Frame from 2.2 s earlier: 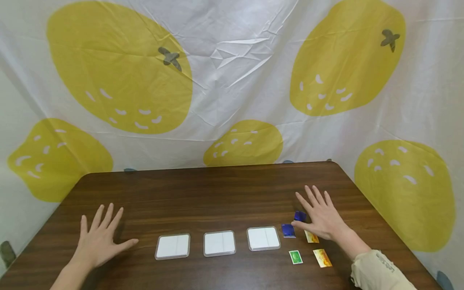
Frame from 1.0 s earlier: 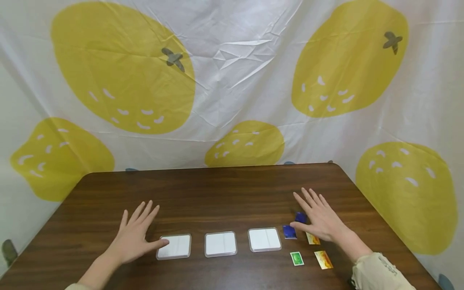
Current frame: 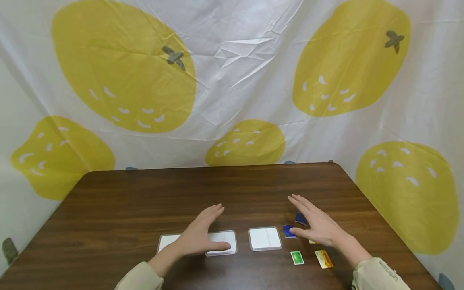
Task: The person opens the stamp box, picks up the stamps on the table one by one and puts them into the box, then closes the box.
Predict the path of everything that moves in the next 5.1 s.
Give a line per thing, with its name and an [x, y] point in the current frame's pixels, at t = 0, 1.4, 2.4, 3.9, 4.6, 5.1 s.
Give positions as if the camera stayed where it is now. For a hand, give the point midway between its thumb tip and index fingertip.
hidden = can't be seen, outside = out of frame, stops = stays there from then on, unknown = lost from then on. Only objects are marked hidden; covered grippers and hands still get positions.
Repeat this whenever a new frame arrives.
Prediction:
clear plastic box lid: [265, 238] [265, 238] [265, 237] [266, 235] [265, 215] [261, 210]
left hand: [230, 221] [253, 233] stops
right hand: [290, 209] [277, 223] [274, 233] [276, 229] [273, 212] [269, 207]

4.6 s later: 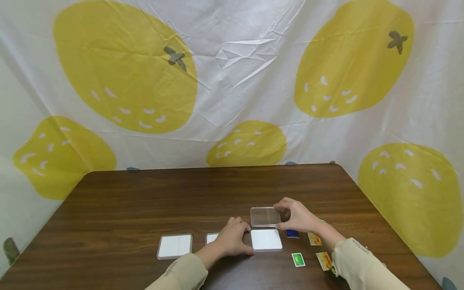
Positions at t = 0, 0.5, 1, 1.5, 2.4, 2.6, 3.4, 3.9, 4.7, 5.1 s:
left hand: [254, 237] [255, 236] [255, 236] [255, 237] [225, 235] [219, 238] [214, 241] stops
right hand: [274, 213] [271, 208] [271, 208] [270, 209] [255, 223] [249, 229] [235, 236] stops

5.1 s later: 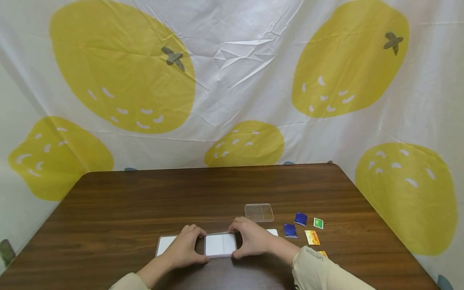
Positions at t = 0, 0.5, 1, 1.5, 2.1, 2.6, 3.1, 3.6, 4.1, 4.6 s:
clear plastic box lid: [220, 244] [223, 233] [224, 218] stops
left hand: [212, 242] [213, 242] [213, 242] [213, 243] [214, 243] [213, 239] [179, 237] [168, 246] stops
right hand: [234, 238] [237, 228] [235, 214] [233, 212] [233, 211] [234, 212] [232, 220] [221, 228] [201, 233] [194, 238]

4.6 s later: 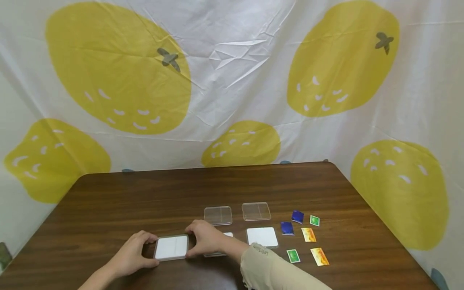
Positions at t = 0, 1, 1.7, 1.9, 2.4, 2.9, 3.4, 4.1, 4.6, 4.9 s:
clear plastic box lid: [171, 247] [172, 248] [174, 239] [176, 230] [178, 224] [177, 220] stops
left hand: [166, 246] [167, 247] [167, 247] [168, 247] [168, 247] [168, 247] [168, 247] [179, 239] [225, 232] [243, 233]
right hand: [191, 238] [189, 242] [192, 233] [194, 226] [195, 219] [194, 214] [196, 213] [234, 219] [263, 216] [267, 216]

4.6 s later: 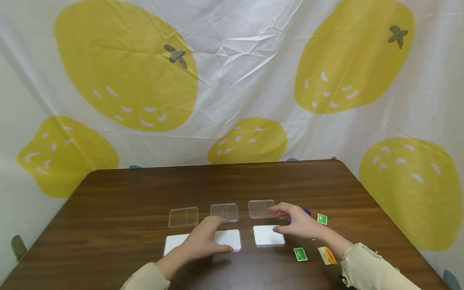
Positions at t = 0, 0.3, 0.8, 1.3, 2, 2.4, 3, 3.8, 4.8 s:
left hand: [232, 229] [249, 231] [256, 233] stops
right hand: [270, 215] [273, 214] [287, 211] [295, 216] [294, 219] [294, 219] stops

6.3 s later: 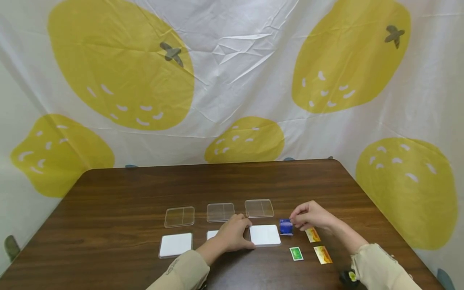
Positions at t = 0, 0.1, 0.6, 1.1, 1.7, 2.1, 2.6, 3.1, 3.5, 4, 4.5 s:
dark blue stamp: [286, 227] [284, 228] [273, 233] stops
right hand: [290, 216] [288, 217] [277, 221] [275, 223] [275, 222] [277, 218] [301, 206] [304, 211] stops

